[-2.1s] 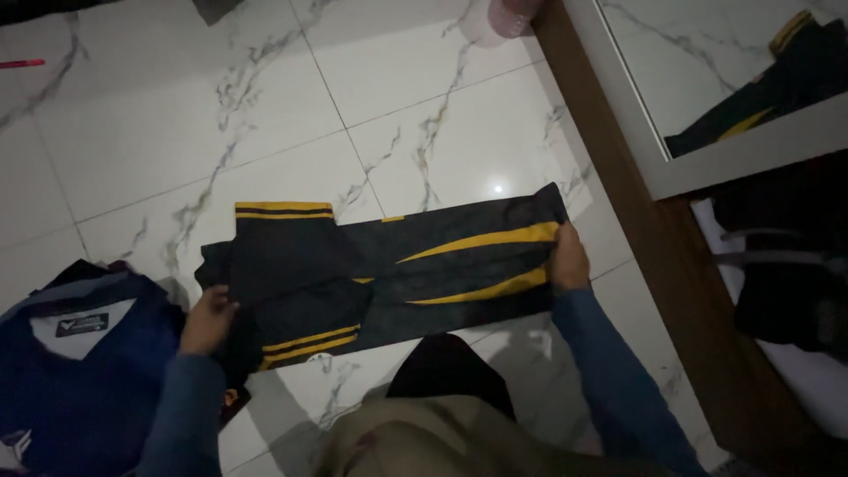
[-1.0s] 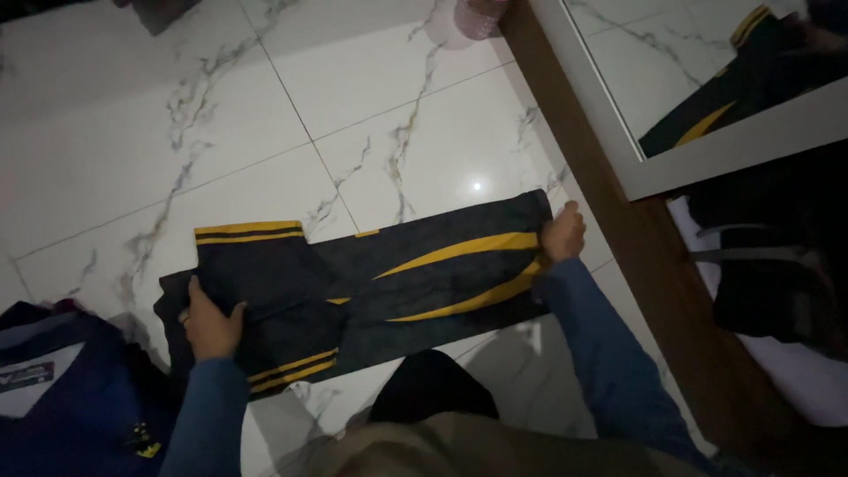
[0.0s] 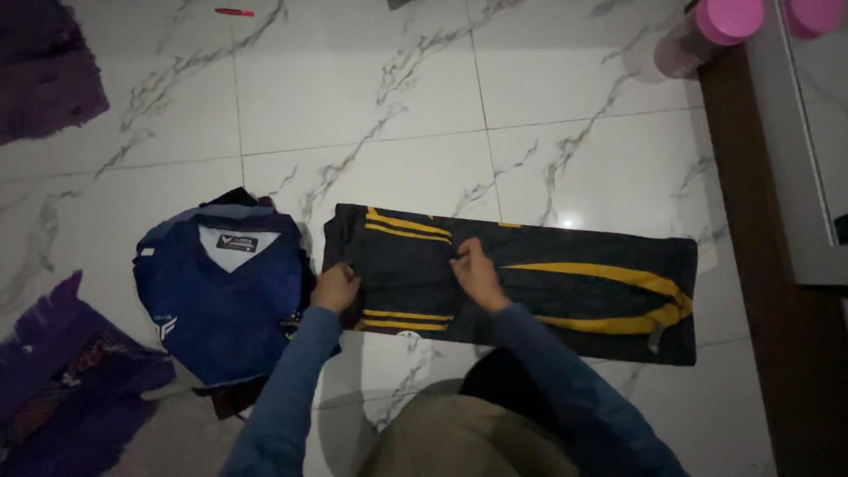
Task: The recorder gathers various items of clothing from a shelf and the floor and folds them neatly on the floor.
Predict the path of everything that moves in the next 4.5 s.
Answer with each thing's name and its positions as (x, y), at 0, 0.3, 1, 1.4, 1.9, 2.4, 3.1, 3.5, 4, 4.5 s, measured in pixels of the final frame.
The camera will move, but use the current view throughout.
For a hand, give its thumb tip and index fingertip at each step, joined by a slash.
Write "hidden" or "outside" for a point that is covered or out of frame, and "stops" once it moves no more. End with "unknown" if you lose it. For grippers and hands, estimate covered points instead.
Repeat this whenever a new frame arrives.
black jersey with yellow stripes: (504, 282) (529, 282) (546, 288) (553, 282) (440, 237) (381, 204) (422, 217) (495, 209) (556, 216) (528, 242)
left hand: (359, 276)/(351, 272) (414, 268)/(406, 242) (512, 318)/(532, 280) (542, 284)/(537, 262) (430, 211)/(427, 198) (339, 210)/(327, 199) (438, 242)/(431, 208) (452, 181)/(478, 189) (452, 195)/(468, 197) (454, 257)/(435, 235)
right hand: (452, 260)/(462, 250) (475, 258)/(478, 241) (650, 299)/(692, 301) (646, 283)/(665, 274) (418, 254)/(419, 218) (431, 214)/(425, 193) (489, 247)/(497, 241) (518, 268)/(510, 248) (532, 310)/(526, 304) (539, 294)/(554, 285)

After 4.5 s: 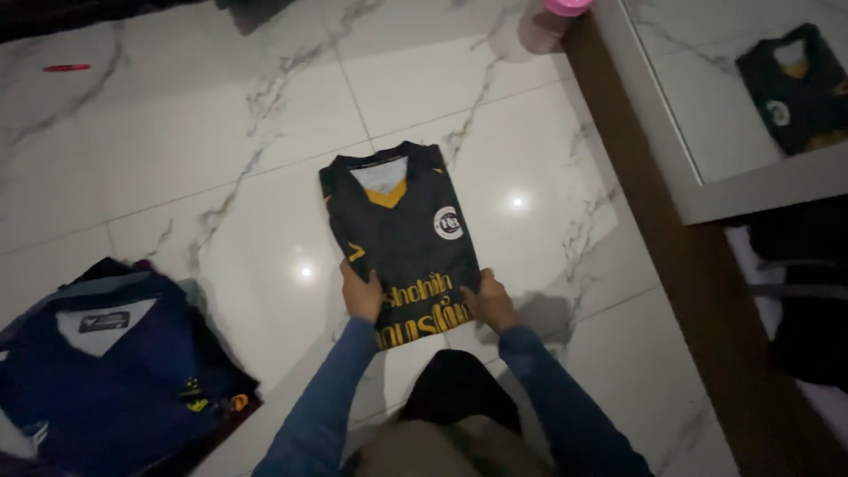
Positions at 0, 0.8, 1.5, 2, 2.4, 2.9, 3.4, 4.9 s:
black jersey with yellow stripes: (401, 244) (597, 250) (591, 269) stops
blue jersey with white print: (103, 382) (103, 382) (103, 382) (272, 360) (267, 345) (310, 326) (326, 266) (389, 278)
left hand: (371, 270)/(348, 254) (531, 281)/(521, 247) (359, 285)/(351, 268) (350, 410)/(310, 363) (318, 360)/(318, 343) (376, 329)/(376, 309) (312, 274)/(339, 257) (320, 321)/(307, 313)
right hand: (463, 285)/(475, 273) (636, 291)/(644, 292) (487, 278)/(488, 264) (383, 339)/(381, 331) (372, 335)/(374, 333) (360, 291)/(347, 281) (388, 297)/(362, 285) (531, 253)/(536, 245)

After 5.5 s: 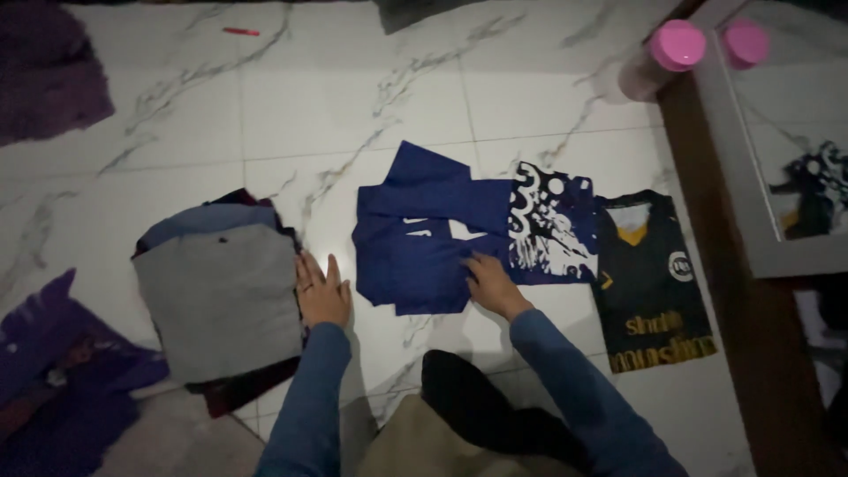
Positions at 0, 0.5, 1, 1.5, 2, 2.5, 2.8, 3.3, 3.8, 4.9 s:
blue jersey with white print: (464, 236) (447, 233) (462, 243) (401, 239) (388, 245) (374, 243) (404, 240) (411, 240) (412, 240) (435, 232)
grey T-shirt: (220, 305) (166, 308) (152, 298) stops
stack of folded dark clothes: (228, 318) (173, 321) (170, 308) stops
left hand: (345, 279)/(329, 253) (300, 272)/(280, 248) (402, 259)/(361, 246) (326, 259)/(289, 244) (427, 287)/(427, 236) (426, 287)/(410, 235) (421, 285)/(407, 234) (419, 286)/(406, 235) (418, 287)/(405, 237) (304, 194)/(286, 194)
right hand: (468, 279)/(464, 258) (472, 276)/(467, 257) (479, 276)/(477, 253) (442, 276)/(432, 257) (455, 264)/(438, 248) (462, 252)/(452, 235) (571, 249)/(570, 236) (508, 251)/(526, 252) (585, 206)/(580, 206) (558, 218)/(556, 212)

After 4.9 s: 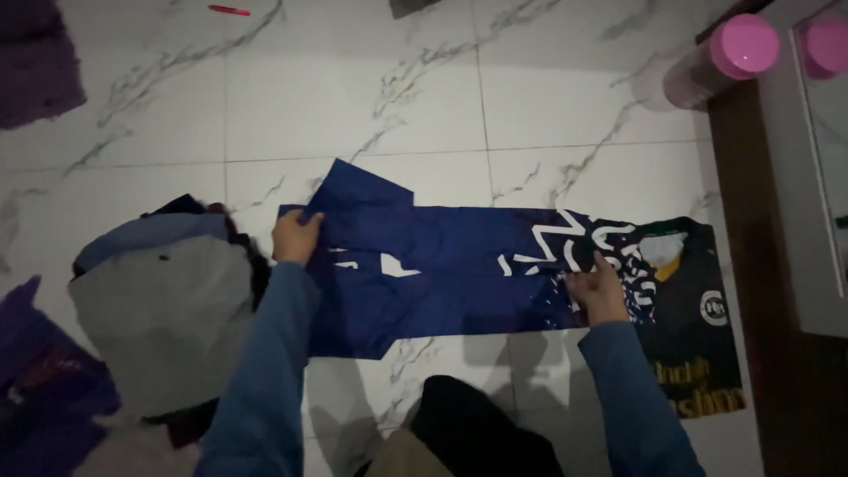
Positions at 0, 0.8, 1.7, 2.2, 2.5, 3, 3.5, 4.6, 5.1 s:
blue jersey with white print: (457, 268) (448, 268) (446, 266) (451, 287) (452, 282) (428, 272) (463, 283) (429, 296) (443, 300)
left hand: (321, 214)/(303, 212) (306, 265)/(289, 261) (315, 305)/(301, 290) (321, 298)/(311, 292) (329, 300)/(302, 271) (316, 293)/(308, 251) (305, 252)/(300, 250) (353, 293)/(341, 256) (399, 307)/(405, 272)
right hand: (590, 259)/(587, 251) (595, 235)/(597, 234) (420, 310)/(411, 302) (415, 307)/(413, 302) (411, 311)/(404, 292) (387, 304)/(372, 278) (400, 250)/(393, 245) (492, 293)/(501, 265) (610, 314)/(632, 293)

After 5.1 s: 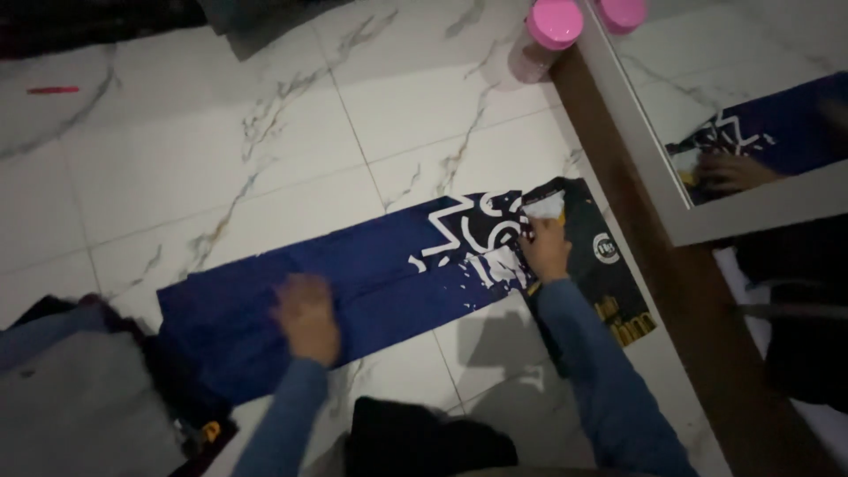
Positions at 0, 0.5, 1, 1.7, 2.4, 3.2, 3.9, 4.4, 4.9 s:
blue jersey with white print: (360, 289) (392, 285) (377, 298) (311, 354) (257, 321) (357, 344) (388, 364) (551, 371) (712, 319)
left hand: (323, 311)/(314, 278) (464, 310)/(465, 261) (414, 252)/(442, 251) (384, 266)/(378, 254) (265, 314)/(249, 300) (379, 316)/(363, 281) (345, 299)/(387, 291) (412, 258)/(434, 237) (516, 264)/(546, 263)
right hand: (520, 240)/(531, 214) (549, 203)/(547, 220) (459, 271)/(458, 248) (459, 270)/(452, 259) (415, 300)/(405, 281) (476, 298)/(476, 263) (446, 345)/(440, 333) (576, 370)/(569, 364) (626, 374)/(615, 370)

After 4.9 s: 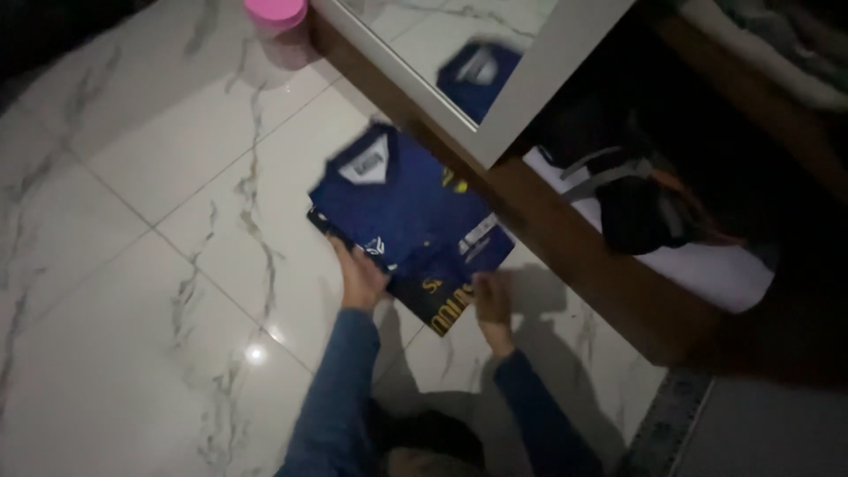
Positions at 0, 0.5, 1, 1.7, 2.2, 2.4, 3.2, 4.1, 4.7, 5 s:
blue jersey with white print: (408, 205) (404, 196) (399, 192) (389, 361) stops
grey T-shirt: outside outside outside outside outside outside outside (198, 463) (235, 388) (263, 381)
left hand: (329, 236)/(370, 221) (372, 261)/(365, 244) (349, 246)/(335, 237) (364, 233)/(345, 210) (348, 248)/(339, 223) (313, 267)/(298, 250) (302, 461)/outside (237, 420)/(259, 394) (180, 376)/(220, 329) (213, 357)/(242, 332)
right hand: (477, 278)/(473, 279) (480, 243)/(481, 225) (439, 259)/(452, 236) (415, 306)/(411, 297) (368, 248)/(360, 239) (319, 262)/(309, 254) (266, 450)/(264, 446) (206, 373)/(210, 406) (258, 350)/(261, 360) (238, 368)/(242, 350)

